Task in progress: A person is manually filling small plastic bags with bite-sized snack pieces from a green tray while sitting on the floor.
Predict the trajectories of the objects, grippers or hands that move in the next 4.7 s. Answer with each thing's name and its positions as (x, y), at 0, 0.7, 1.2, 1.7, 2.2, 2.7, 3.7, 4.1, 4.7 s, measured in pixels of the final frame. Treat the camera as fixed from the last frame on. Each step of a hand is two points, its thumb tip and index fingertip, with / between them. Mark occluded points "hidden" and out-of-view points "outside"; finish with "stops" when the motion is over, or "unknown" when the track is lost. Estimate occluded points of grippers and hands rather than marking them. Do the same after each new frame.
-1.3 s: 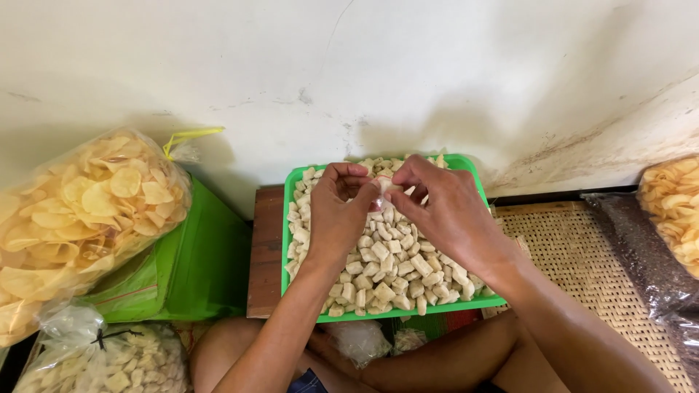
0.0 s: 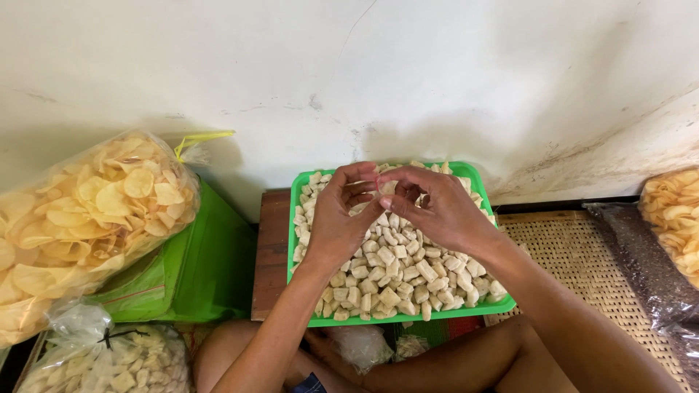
small clear zip bag filled with snack pieces: (386, 194) (391, 204) (386, 206) (392, 193) (402, 194) (398, 199) (397, 220) stops
left hand: (392, 199)/(375, 164) (400, 198)/(386, 180) (404, 203)/(390, 184) (378, 189)/(371, 179) (394, 224)/(384, 211) (394, 183)/(390, 181) (391, 203)/(392, 196) (394, 208)/(393, 205) (393, 204)/(395, 203)
right hand: (384, 194)/(376, 178) (389, 196)/(392, 186) (398, 186)/(401, 178) (415, 184)/(413, 182) (427, 174)/(426, 173) (415, 184)/(411, 180) (402, 201)/(403, 196) (401, 204)/(403, 204) (401, 205)/(402, 204)

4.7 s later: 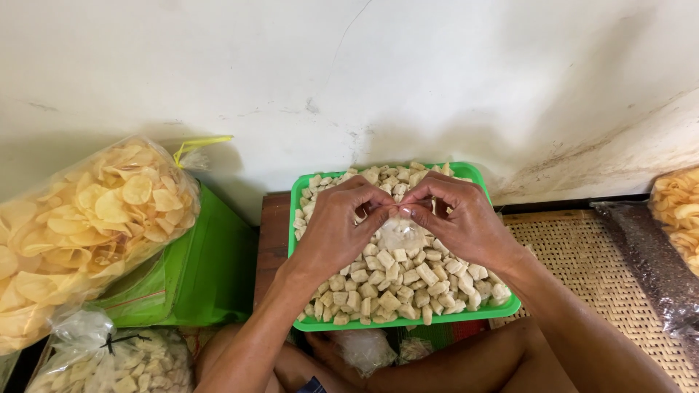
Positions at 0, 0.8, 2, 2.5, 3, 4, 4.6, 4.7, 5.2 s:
small clear zip bag filled with snack pieces: (399, 228) (393, 226) (551, 192) (516, 228) (499, 230) hidden hidden hidden hidden
left hand: (393, 208)/(394, 207) (386, 208)/(385, 205) (287, 292)/(279, 263) unknown
right hand: (401, 209)/(402, 208) (404, 207)/(406, 204) (570, 187)/(569, 190) (530, 225)/(531, 226) (507, 220)/(511, 220) (410, 385)/(405, 375) (369, 340)/(370, 312) (377, 341)/(372, 320) (381, 355)/(382, 345)

